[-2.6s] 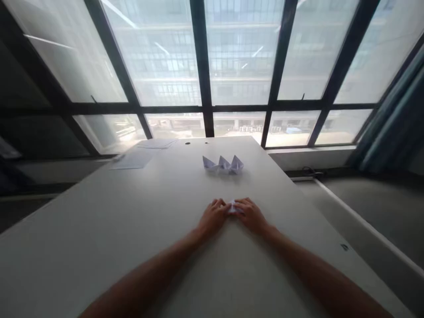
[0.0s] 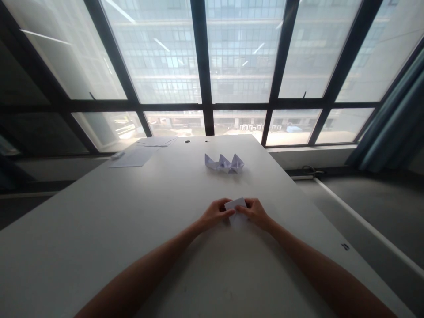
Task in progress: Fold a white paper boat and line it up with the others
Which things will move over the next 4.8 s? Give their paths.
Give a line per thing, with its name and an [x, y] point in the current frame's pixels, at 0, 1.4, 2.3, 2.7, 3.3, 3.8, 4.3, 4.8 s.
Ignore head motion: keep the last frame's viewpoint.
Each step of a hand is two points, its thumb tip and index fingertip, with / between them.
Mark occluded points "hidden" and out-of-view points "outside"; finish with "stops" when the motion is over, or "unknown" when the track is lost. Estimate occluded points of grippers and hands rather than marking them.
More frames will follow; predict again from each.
white paper boat: [236, 209] [230, 201] [232, 208] [234, 212] stops
left hand: [236, 212]/[237, 207] [232, 205]/[229, 203] [235, 213]/[231, 209] [236, 217]/[231, 207] [235, 210]/[232, 214] stops
right hand: [236, 207]/[237, 209] [235, 207]/[237, 212] [235, 209]/[238, 212] [234, 214]/[239, 217] [234, 213]/[240, 217] [236, 205]/[238, 213] stops

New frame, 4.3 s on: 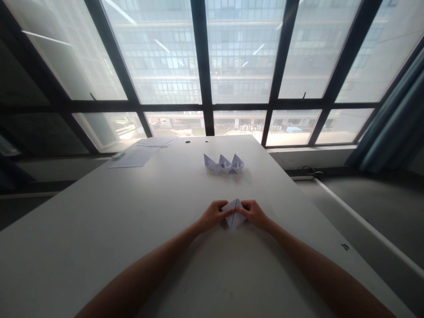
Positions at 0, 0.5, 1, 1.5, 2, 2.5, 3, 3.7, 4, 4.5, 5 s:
white paper boat: [234, 214] [234, 213] [233, 213] [233, 212] [233, 208] [234, 201] [229, 194] [226, 204] [226, 205] [227, 205] [226, 201]
left hand: [236, 209]/[231, 214] [236, 209]/[230, 214] [235, 208]/[229, 214] [233, 205]/[228, 213] [231, 201]/[230, 210] [224, 196]/[229, 201] [213, 189]/[216, 189] [228, 201]/[229, 200] [231, 204]/[232, 203] [224, 197]/[230, 198] [226, 199]/[229, 201]
right hand: [235, 208]/[237, 213] [235, 208]/[238, 214] [235, 207]/[238, 214] [236, 206]/[239, 213] [237, 203]/[239, 211] [242, 197]/[246, 206] [245, 196]/[245, 194] [232, 208]/[234, 214] [233, 208]/[239, 217] [231, 213]/[237, 220] [230, 216]/[232, 222]

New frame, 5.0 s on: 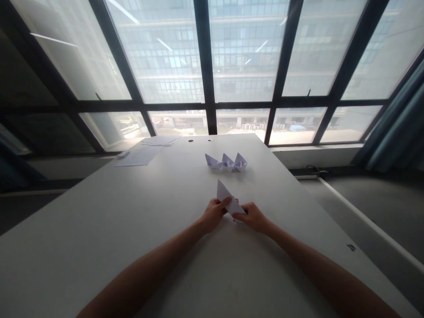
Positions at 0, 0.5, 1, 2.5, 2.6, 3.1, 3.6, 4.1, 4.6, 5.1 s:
white paper boat: [230, 201] [229, 199] [228, 205] [231, 196] [231, 196] [233, 204] [237, 208] [237, 210] stops
left hand: [229, 198]/[233, 200] [227, 196]/[230, 198] [216, 187]/[221, 188] [230, 197]/[232, 193] [230, 196]/[232, 193] [234, 204]/[236, 201] [234, 209]/[236, 207] [237, 208]/[238, 210] [234, 210]/[237, 208] [235, 212]/[238, 208]
right hand: [234, 215]/[236, 221] [236, 215]/[239, 222] [237, 219]/[239, 225] [235, 211]/[238, 215] [233, 210]/[240, 217] [240, 201]/[241, 212] [243, 206]/[243, 208] [241, 205]/[243, 209] [244, 207]/[246, 207] [245, 209]/[243, 203]

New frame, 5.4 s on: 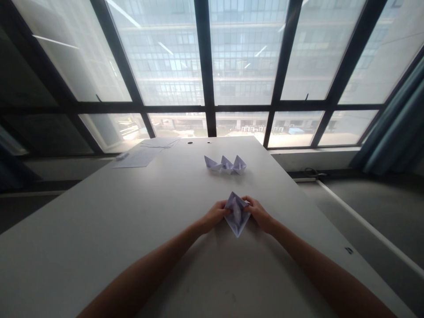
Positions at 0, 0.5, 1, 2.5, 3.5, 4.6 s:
white paper boat: [237, 214] [238, 214] [238, 213] [234, 208] [245, 194] [252, 166]
left hand: [233, 214]/[237, 209] [233, 213]/[236, 212] [232, 214]/[237, 205] [215, 193]/[220, 192] [215, 194]/[220, 194] [218, 196]/[221, 195]
right hand: [243, 211]/[240, 203] [243, 208]/[240, 202] [242, 208]/[238, 203] [249, 198]/[248, 202] [247, 188]/[252, 193] [256, 155]/[258, 158]

